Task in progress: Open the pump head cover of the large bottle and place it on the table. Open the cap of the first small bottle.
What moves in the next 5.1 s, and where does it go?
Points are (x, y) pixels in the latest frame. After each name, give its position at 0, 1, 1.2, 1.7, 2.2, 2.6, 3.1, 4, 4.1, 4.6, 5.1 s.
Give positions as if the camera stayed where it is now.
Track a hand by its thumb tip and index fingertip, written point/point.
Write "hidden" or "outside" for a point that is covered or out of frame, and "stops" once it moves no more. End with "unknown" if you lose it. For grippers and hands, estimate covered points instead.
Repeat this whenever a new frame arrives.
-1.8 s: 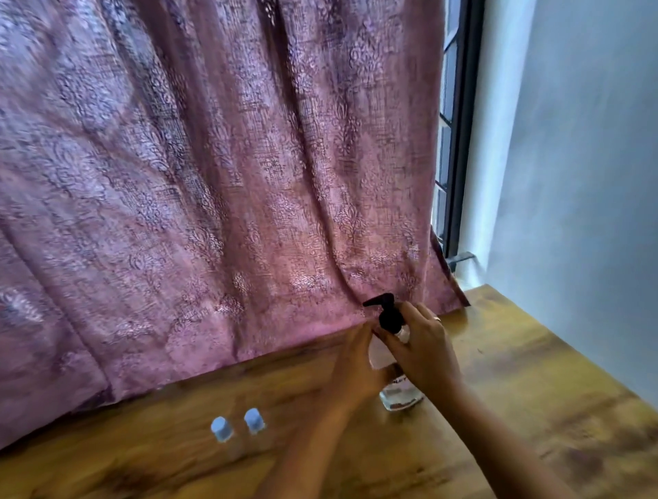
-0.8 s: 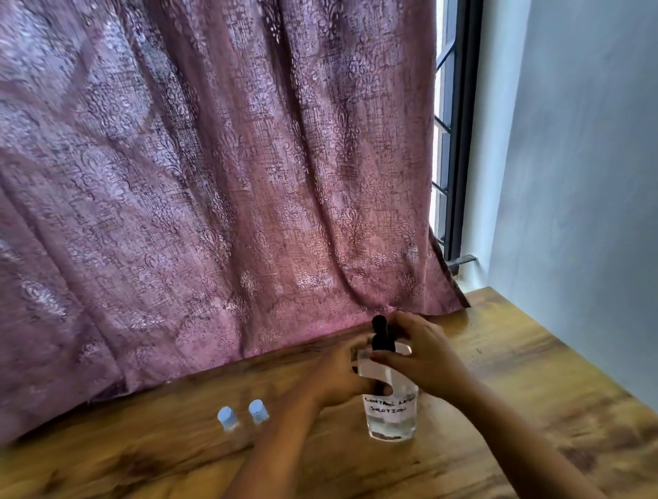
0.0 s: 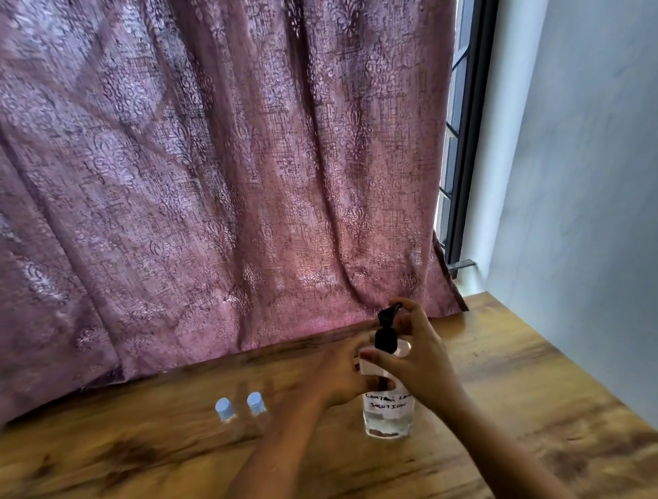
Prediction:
large clear labeled bottle: (387, 393) (382, 393) (382, 392) (387, 391) (388, 387) (376, 376) (373, 375) (372, 368) stops
black pump head with white tube: (387, 334) (374, 337) (382, 334) (378, 325) (398, 254) (411, 244) (423, 304) (416, 419) (415, 419) (408, 421) (408, 421)
small light blue cap: (255, 402) (255, 402) (255, 402) (255, 402) (255, 402) (255, 402) (255, 402) (255, 402) (255, 402) (255, 402) (270, 404)
left hand: (392, 384)/(387, 337) (392, 386)/(379, 333) (395, 383)/(385, 337) (397, 381)/(387, 341) (395, 386)/(390, 345) (390, 361)/(375, 325) (384, 361)/(353, 312) (328, 424)/(304, 384) (316, 447)/(296, 401) (264, 445)/(243, 415) (278, 441)/(275, 413)
right hand: (361, 354)/(388, 304) (393, 293)/(359, 280) (369, 342)/(373, 314) (341, 340)/(346, 302) (389, 262)/(365, 216) (399, 263)/(387, 237) (410, 321)/(407, 286) (431, 435)/(410, 409) (428, 431)/(406, 404) (261, 417)/(250, 395) (265, 405)/(266, 402)

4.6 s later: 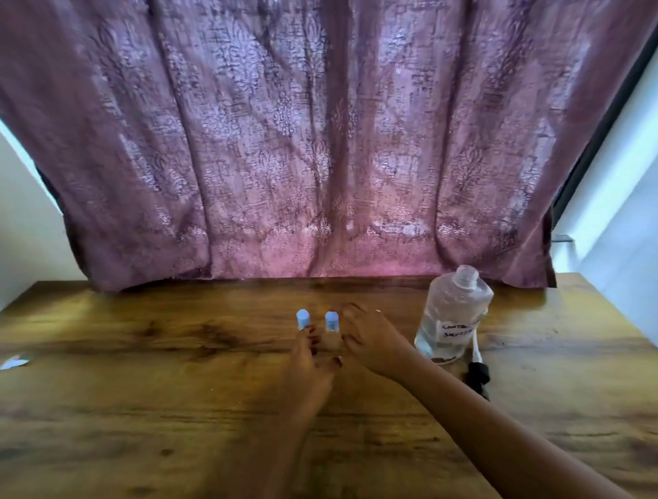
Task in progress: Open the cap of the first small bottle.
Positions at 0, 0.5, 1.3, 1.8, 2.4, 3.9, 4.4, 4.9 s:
small clear bottle: (332, 339) (343, 342) (350, 344) stops
small light blue cap: (332, 321) (345, 323) (352, 325) stops
left hand: (340, 356)/(323, 326) (350, 356)/(350, 333) (338, 331)/(346, 324) (345, 338)/(348, 326) (356, 341)/(362, 326) (353, 341)/(350, 326) (354, 344)/(350, 333) (352, 345)/(338, 328)
right hand: (343, 331)/(333, 311) (343, 324)/(342, 322) (348, 333)/(340, 318) (350, 331)/(344, 312) (348, 324)/(354, 310) (341, 318)/(349, 314) (342, 324)/(354, 314) (343, 322)/(355, 318)

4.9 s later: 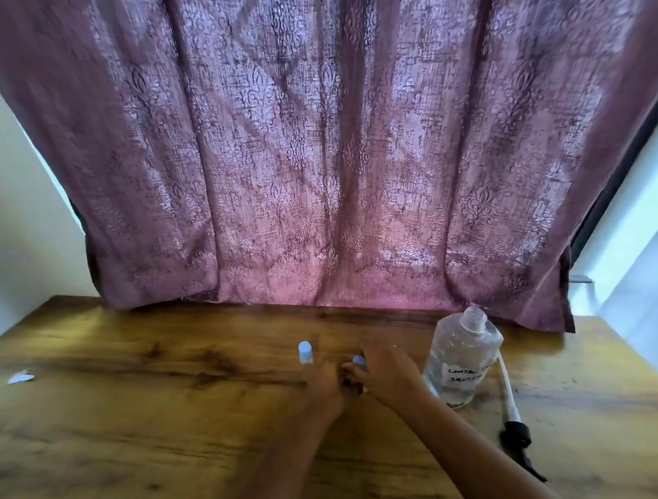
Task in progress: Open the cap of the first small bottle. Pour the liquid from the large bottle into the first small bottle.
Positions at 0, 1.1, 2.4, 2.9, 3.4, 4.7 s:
large clear labeled bottle: (462, 357) (462, 357) (442, 359) (433, 361) stops
small light blue cap: (359, 361) (383, 368) hidden (382, 369) stops
left hand: (355, 382)/(341, 362) (358, 386)/(351, 359) (434, 330)/(431, 310) (395, 348)/(378, 313) (356, 382)/(342, 352) (363, 376)/(359, 364)
right hand: (346, 358)/(359, 354) (381, 378)/(383, 348) (407, 360)/(440, 307) (401, 357)/(431, 318) (387, 378)/(395, 337) (405, 414)/(383, 359)

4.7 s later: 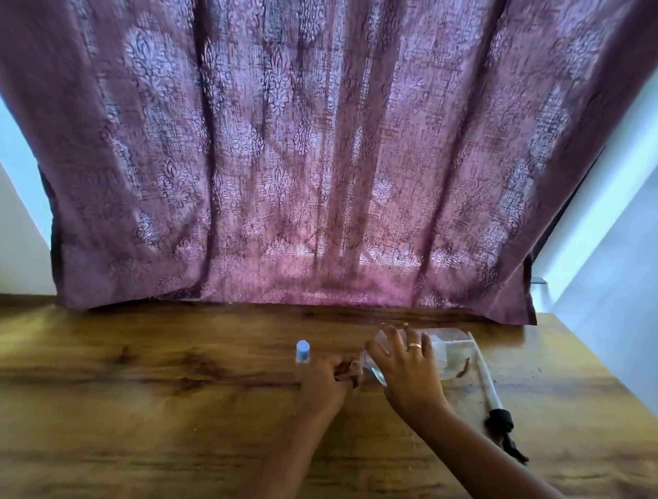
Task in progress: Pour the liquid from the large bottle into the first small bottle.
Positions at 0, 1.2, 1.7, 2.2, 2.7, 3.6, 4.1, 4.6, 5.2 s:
large clear labeled bottle: (419, 356) (421, 352) (422, 351) (422, 350) (422, 346) stops
right hand: (403, 410)/(381, 356) (401, 405)/(380, 355) (405, 412)/(382, 359) (405, 412)/(382, 360) (408, 415)/(382, 362) (405, 411)/(383, 362) (407, 413)/(382, 361) (396, 383)/(370, 339) (392, 380)/(367, 335)

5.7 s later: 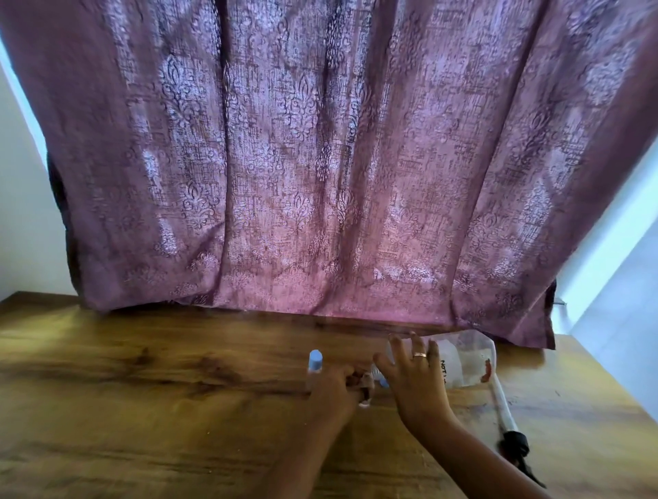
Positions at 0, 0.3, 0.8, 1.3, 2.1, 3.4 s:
right hand: (417, 435)/(392, 378) (413, 430)/(390, 374) (414, 432)/(391, 375) (414, 427)/(393, 376) (412, 420)/(394, 373) (402, 411)/(389, 369)

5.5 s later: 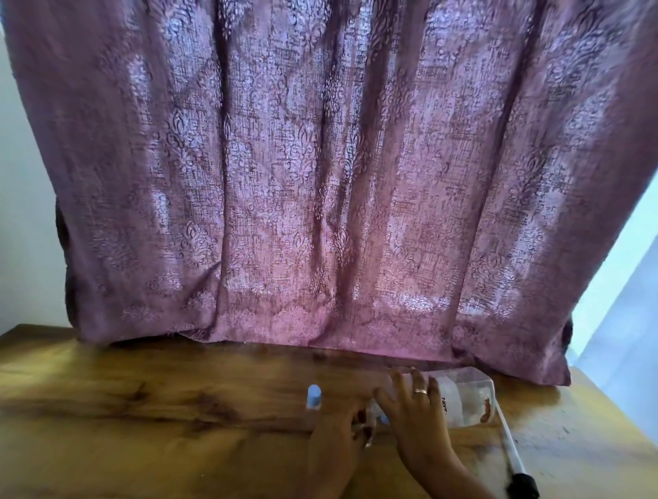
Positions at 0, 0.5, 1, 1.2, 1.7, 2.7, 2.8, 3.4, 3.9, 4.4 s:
large clear labeled bottle: hidden hidden (435, 409) (436, 412) (436, 409) (461, 416) (458, 410) (466, 364) (464, 379) (449, 430)
small clear bottle: (368, 428) (367, 427) (368, 427) (369, 428) (369, 428) (381, 395) (384, 392) (382, 402) (375, 419) (367, 461)
left hand: (373, 427)/(370, 405) (370, 427)/(365, 406) (368, 426)/(364, 405) (366, 431)/(370, 407) (366, 421)/(367, 405) (384, 404)/(387, 392) (389, 404)/(392, 395) (394, 405)/(390, 418) (387, 421)/(386, 425) (381, 457)/(377, 447)

